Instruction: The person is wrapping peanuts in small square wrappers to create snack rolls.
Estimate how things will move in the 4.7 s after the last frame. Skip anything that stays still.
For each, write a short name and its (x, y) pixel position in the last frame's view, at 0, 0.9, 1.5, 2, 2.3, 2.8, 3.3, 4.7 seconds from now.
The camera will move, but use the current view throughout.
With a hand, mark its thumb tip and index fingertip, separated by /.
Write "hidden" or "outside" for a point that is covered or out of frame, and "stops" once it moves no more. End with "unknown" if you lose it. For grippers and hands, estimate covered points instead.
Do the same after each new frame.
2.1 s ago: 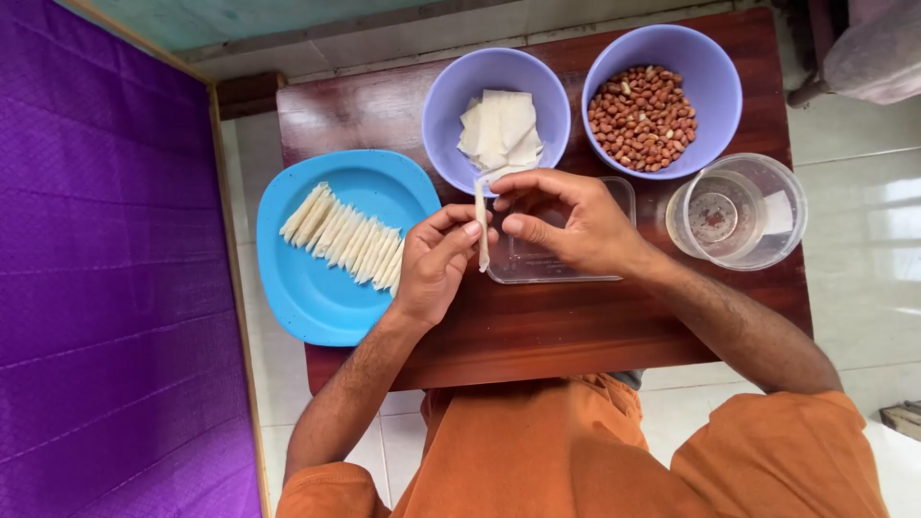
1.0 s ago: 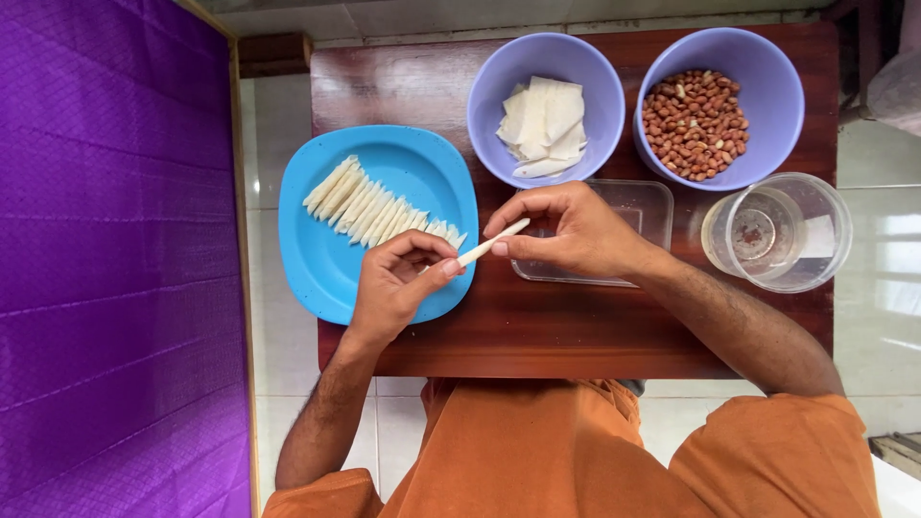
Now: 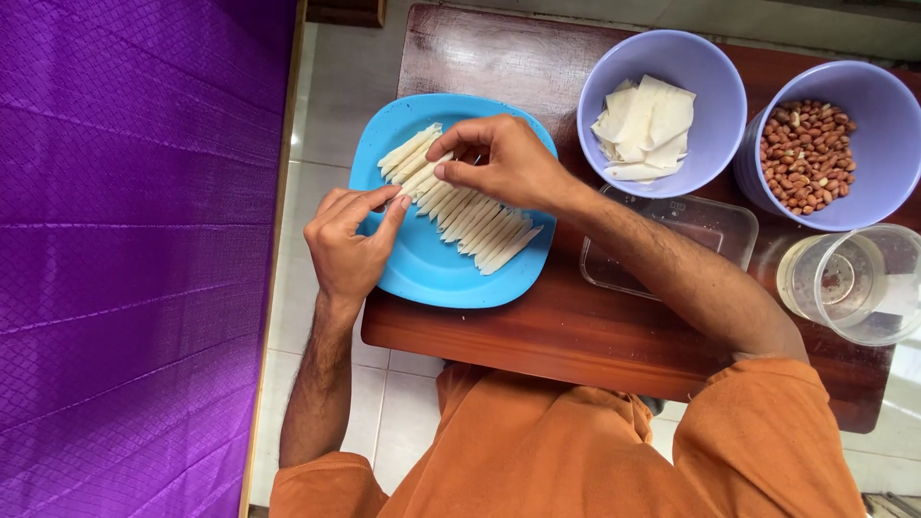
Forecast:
thin white pastry wrapper: hidden hidden hidden hidden hidden (661, 122) (685, 121) (742, 267)
left hand: (402, 196)/(398, 188) (396, 190)/(391, 186) (417, 187)/(412, 184) (599, 157)/(598, 153) (631, 114)/(631, 110) (633, 112)/(629, 112) (681, 98)/(688, 84) (713, 301)/(713, 295)
right hand: (445, 175)/(433, 162) (448, 153)/(439, 140) (465, 164)/(454, 156) (642, 147)/(648, 137) (693, 134)/(667, 106) (687, 129)/(688, 119) (704, 138)/(709, 97) (742, 271)/(745, 266)

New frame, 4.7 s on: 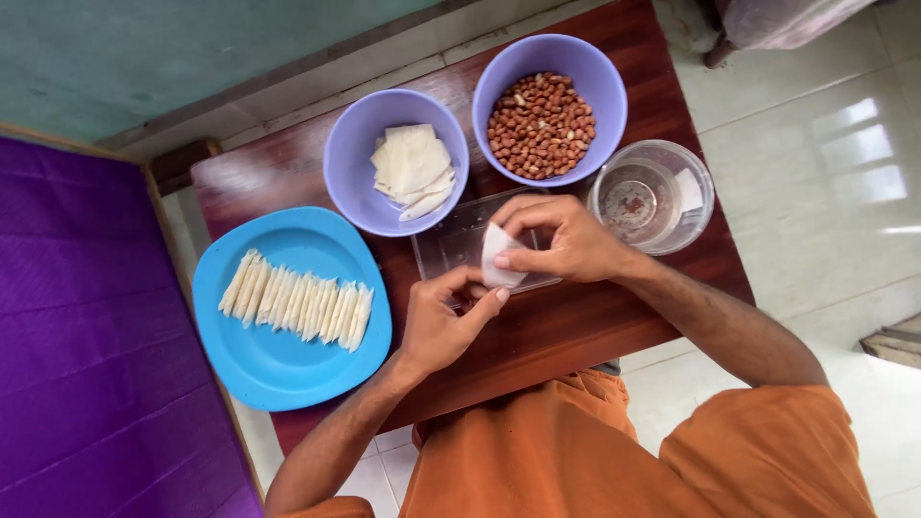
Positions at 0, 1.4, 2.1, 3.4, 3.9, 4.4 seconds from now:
thin white pastry wrapper: (501, 258) (498, 272) (494, 261) (502, 243) (478, 257) (475, 259)
left hand: (503, 294)/(500, 289) (504, 289)/(490, 282) (497, 284)/(492, 284) (504, 294)/(501, 263) (469, 273)/(462, 257) (461, 269)/(448, 240)
right hand: (500, 262)/(503, 255) (492, 278)/(510, 285) (495, 250)/(492, 256) (507, 231)/(500, 207) (501, 262)/(497, 254) (498, 267)/(490, 256)

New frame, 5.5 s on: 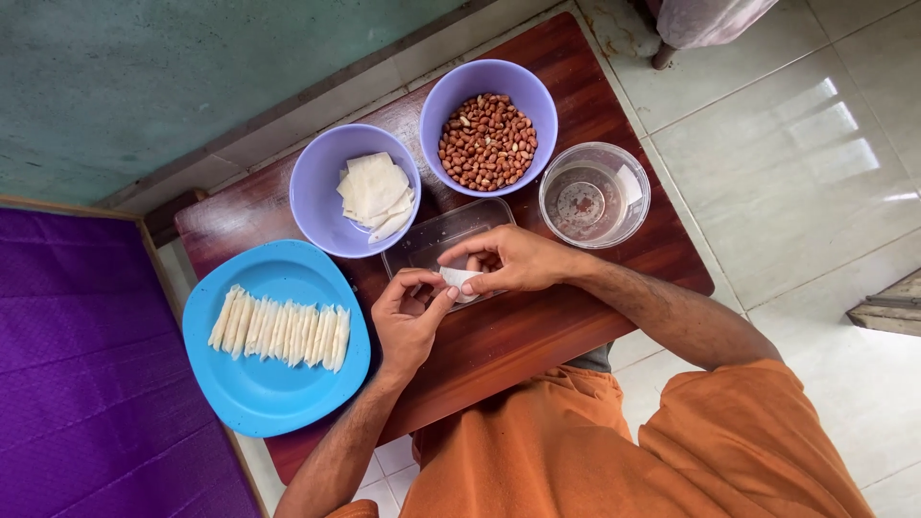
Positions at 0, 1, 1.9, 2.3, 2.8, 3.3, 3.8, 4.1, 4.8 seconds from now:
left hand: (457, 290)/(441, 280) (465, 292)/(449, 264) (456, 286)/(452, 273) (447, 284)/(445, 275) (479, 311)/(453, 264) (451, 290)/(444, 279) (459, 297)/(432, 263) (442, 287)/(417, 256) (445, 288)/(445, 277)
right hand: (471, 289)/(445, 262) (472, 285)/(470, 273) (469, 278)/(460, 270) (477, 274)/(461, 264) (470, 276)/(459, 256) (466, 283)/(454, 256) (470, 260)/(460, 244) (470, 254)/(458, 229) (471, 270)/(479, 258)

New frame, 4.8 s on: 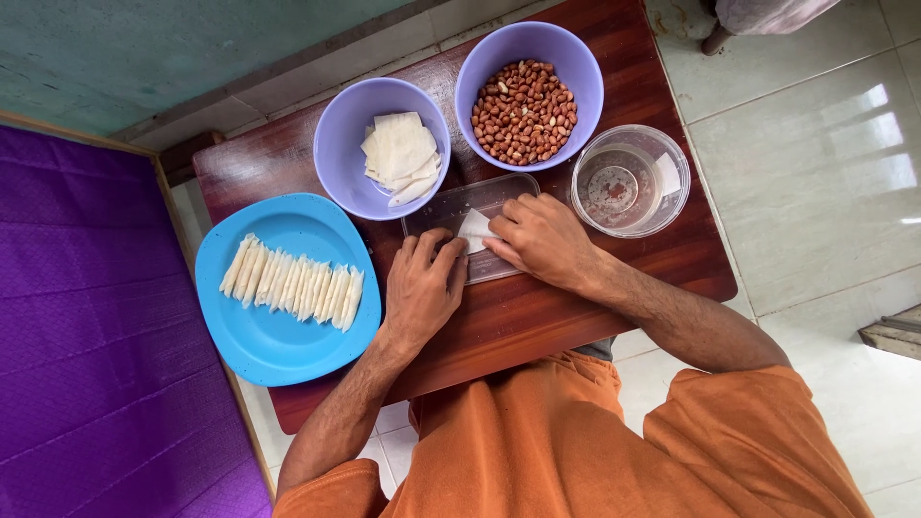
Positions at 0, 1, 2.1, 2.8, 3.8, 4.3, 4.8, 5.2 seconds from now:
reddish-brown peanut: hidden hidden hidden hidden (549, 47) (552, 62) (517, 160) hidden
left hand: (460, 254)/(462, 242) (511, 134)/(509, 57) (510, 107)/(516, 82) (509, 113)/(512, 94) (536, 65)/(542, 46) (539, 72)/(543, 55) (506, 175)/(512, 168) (493, 258)/(491, 241)
right hand: (489, 238)/(498, 227) (565, 134)/(535, 68) (559, 85)/(550, 72) (568, 55)/(554, 54) (561, 43)/(552, 21) (565, 64)/(552, 55) (523, 173)/(510, 149) (510, 237)/(501, 232)

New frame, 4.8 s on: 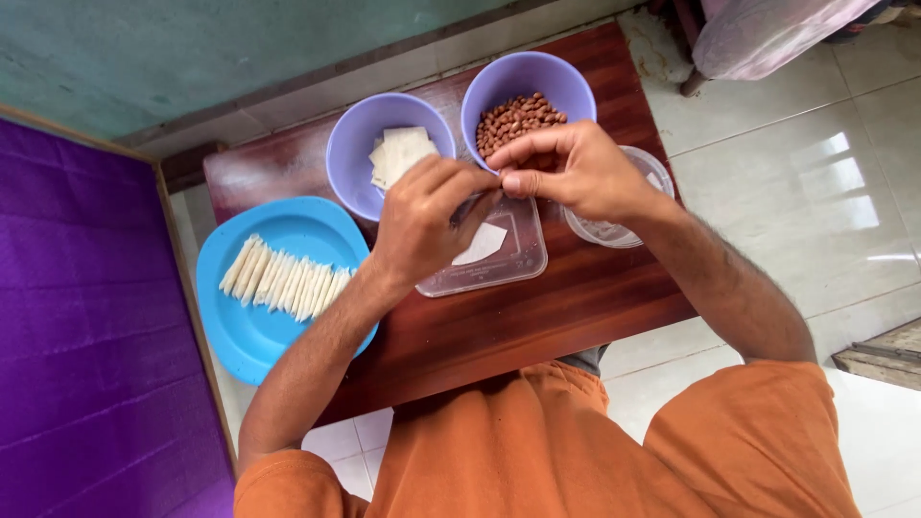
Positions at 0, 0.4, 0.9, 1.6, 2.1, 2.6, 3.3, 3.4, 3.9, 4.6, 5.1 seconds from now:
left hand: (491, 189)/(496, 182) (480, 270)/(478, 253) (472, 259)/(469, 254) stops
right hand: (506, 188)/(495, 166) (496, 249)/(487, 243) (486, 257)/(484, 251) (488, 253)/(484, 246) (489, 257)/(485, 251) (488, 257)/(485, 253) (485, 255)/(488, 251) (485, 254)/(488, 251) (482, 261)/(486, 255) (484, 255)/(481, 253) (483, 253)/(484, 250)

